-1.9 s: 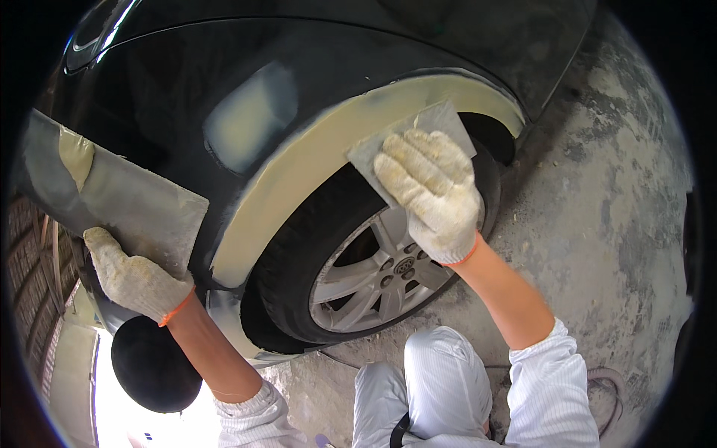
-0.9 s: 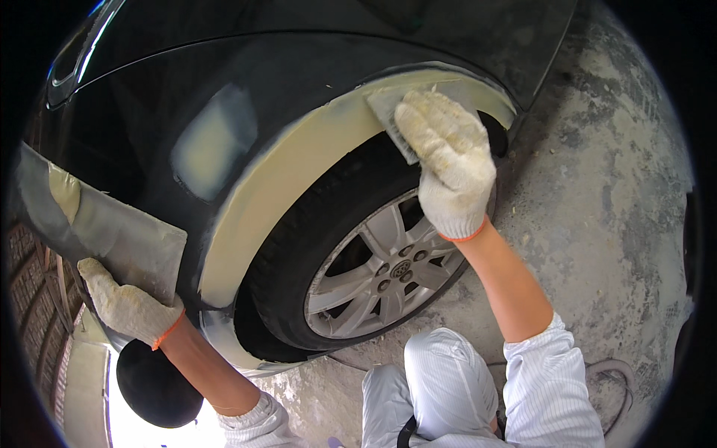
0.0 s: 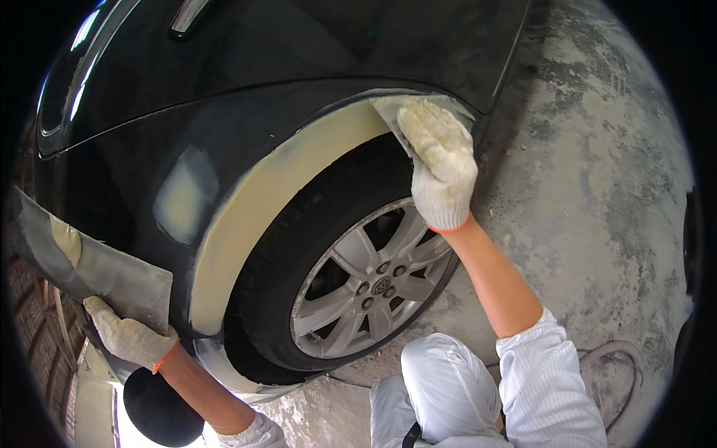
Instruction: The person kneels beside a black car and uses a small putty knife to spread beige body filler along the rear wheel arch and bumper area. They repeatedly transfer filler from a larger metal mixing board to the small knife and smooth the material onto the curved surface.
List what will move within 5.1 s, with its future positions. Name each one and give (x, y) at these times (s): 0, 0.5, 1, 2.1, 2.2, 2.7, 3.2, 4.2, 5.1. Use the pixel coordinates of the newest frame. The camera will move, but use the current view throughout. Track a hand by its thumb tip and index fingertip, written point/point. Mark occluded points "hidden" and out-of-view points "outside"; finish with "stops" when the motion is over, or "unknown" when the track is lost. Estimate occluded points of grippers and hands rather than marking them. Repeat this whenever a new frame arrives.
small metal putty knife: (417, 121) (383, 140) (369, 149) (346, 195) (360, 176) (334, 194) (314, 190) (347, 143) (395, 148)
right hand: (416, 141)/(399, 118) (388, 163)/(364, 143) (375, 180)/(347, 158) (348, 217)/(319, 209) (363, 192)/(336, 180) (328, 223)/(303, 213) (314, 224)/(283, 215) (356, 171)/(326, 149) (398, 167)/(377, 146)

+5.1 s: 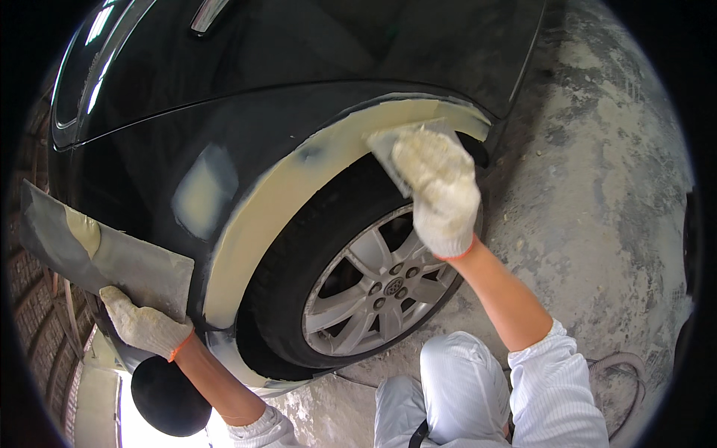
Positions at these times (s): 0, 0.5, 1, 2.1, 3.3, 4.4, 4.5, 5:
small metal putty knife: (412, 152) (427, 145) (445, 139) (466, 129) (490, 130) (398, 197) (405, 147) (385, 176)
large metal mixing board: (108, 256) (106, 256) (103, 257) (100, 262) (101, 260) (161, 218) (128, 232) (104, 248)
left hand: (107, 292)/(110, 280) (106, 291)/(108, 279) (106, 292)/(106, 281) (112, 301)/(99, 285) (115, 301)/(96, 285) (161, 273)/(173, 244) (122, 276)/(132, 252) (102, 279)/(108, 264)
right hand: (415, 170)/(395, 150) (420, 160)/(415, 137) (443, 152)/(437, 131) (464, 145)/(461, 126) (491, 145)/(487, 129) (404, 225)/(396, 185) (419, 160)/(401, 130) (384, 197)/(357, 180)

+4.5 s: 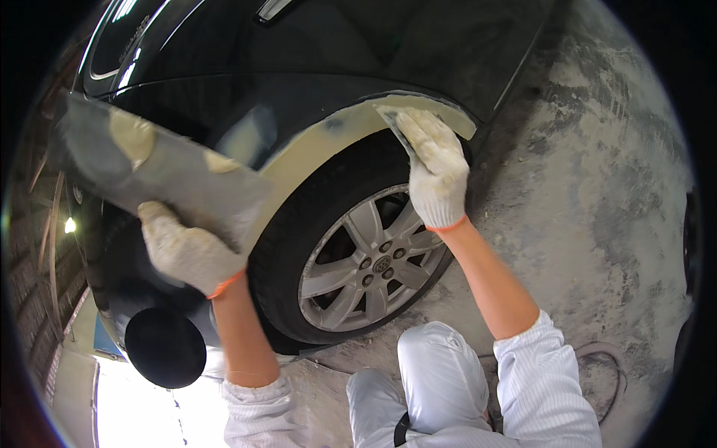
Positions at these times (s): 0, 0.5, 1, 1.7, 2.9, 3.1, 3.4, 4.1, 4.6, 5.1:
small metal putty knife: (404, 129) (387, 152) (394, 148) (431, 122) (441, 135) (449, 137) (426, 133) (462, 132) (472, 134) (479, 134)
large metal mixing board: (160, 171) (124, 192) (123, 193) (117, 190) (115, 197) (113, 196) (115, 194) (113, 196) stops
left hand: (148, 208)/(157, 193) (118, 219)/(123, 210) (117, 220)/(119, 212) (114, 219)/(116, 213) (116, 224)/(103, 211) (116, 236)/(111, 217) (117, 233)/(111, 215) (118, 237)/(110, 219) (113, 231)/(105, 218) (115, 237)/(104, 219)
right hand: (414, 141)/(403, 115) (384, 170)/(365, 152) (392, 163)/(376, 145) (437, 135)/(430, 117) (445, 143)/(442, 127) (451, 147)/(450, 132) (433, 145)/(428, 131) (462, 141)/(463, 126) (472, 142)/(475, 129) (479, 142)/(480, 131)

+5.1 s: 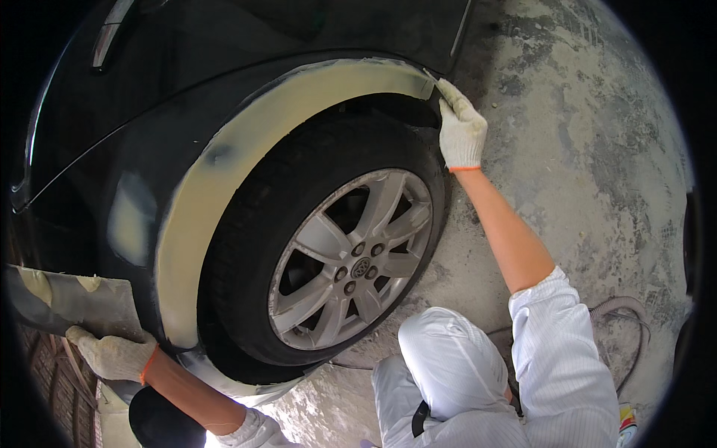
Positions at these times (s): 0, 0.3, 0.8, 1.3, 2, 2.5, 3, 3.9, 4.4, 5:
small metal putty knife: (439, 90) (419, 115) (434, 120) (438, 199) (524, 358) outside outside outside (122, 364) (137, 366)
large metal mixing board: (72, 304) (73, 303) (76, 294) (95, 291) (169, 317) outside outside outside outside (200, 445)
left hand: (84, 341)/(71, 323) (84, 342)/(71, 322) (89, 332)/(80, 316) (110, 335)/(124, 314) (261, 382)/(281, 371) outside outside outside outside outside
right hand: (441, 100)/(440, 85) (427, 119)/(423, 102) (440, 130)/(434, 113) (451, 203)/(448, 182) (554, 372)/(538, 354) outside outside outside (144, 365)/(129, 377) (158, 370)/(144, 374)

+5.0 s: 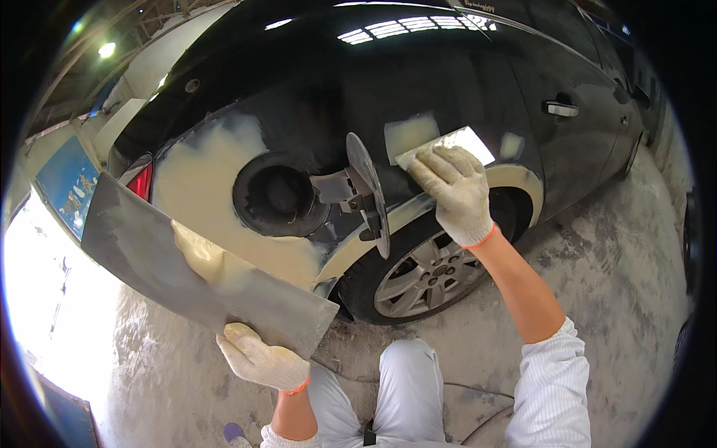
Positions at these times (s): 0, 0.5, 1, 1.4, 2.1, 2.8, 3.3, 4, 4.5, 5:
small metal putty knife: (445, 157) (441, 167) (440, 163) (458, 265) (457, 159) (449, 139) (444, 174) (453, 215) (418, 300) (523, 153)
large metal mixing board: (202, 272) (218, 261) (238, 246) (293, 245) (258, 264) (253, 263) (259, 258) (273, 258) (268, 257) (208, 274)
left hand: (226, 327)/(231, 313) (242, 318)/(250, 308) (259, 307)/(264, 296) (334, 308)/(327, 300) (284, 308)/(296, 300) (278, 309)/(287, 299) (282, 308)/(288, 298) (299, 311)/(298, 296) (312, 320)/(305, 298) (230, 308)/(234, 292)
right hand: (433, 176)/(414, 159) (437, 189)/(419, 175) (434, 184)/(412, 168) (456, 282)/(462, 249) (453, 171)/(434, 147) (444, 156)/(422, 138) (433, 190)/(416, 176) (443, 224)/(431, 203) (398, 337)/(380, 313) (529, 158)/(525, 144)

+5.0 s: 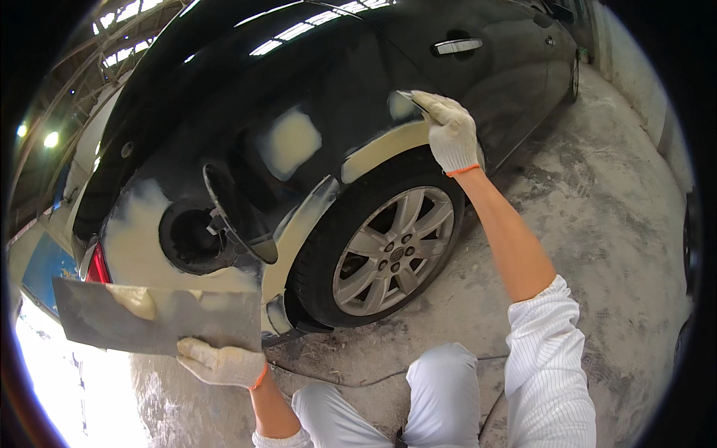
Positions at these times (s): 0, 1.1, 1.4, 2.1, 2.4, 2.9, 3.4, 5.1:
small metal putty knife: (419, 105) (421, 125) (410, 104) (410, 124) (423, 106) (412, 131) (414, 129) (428, 132)
large metal mixing board: (155, 320) (172, 309) (165, 306) (163, 302) (165, 299) (163, 302) (161, 307) (164, 312)
left hand: (176, 344)/(183, 331) (191, 335)/(194, 323) (187, 335)/(189, 323) (186, 331)/(184, 321) (187, 328)/(182, 316) (181, 329)/(179, 318) (181, 338)/(181, 325) (186, 339)/(184, 330)
right hand: (428, 108)/(417, 95) (418, 133)/(402, 122) (412, 111)/(393, 100) (411, 133)/(393, 122) (418, 111)/(401, 98) (406, 142)/(392, 132) (410, 139)/(395, 130) (427, 130)/(413, 117)

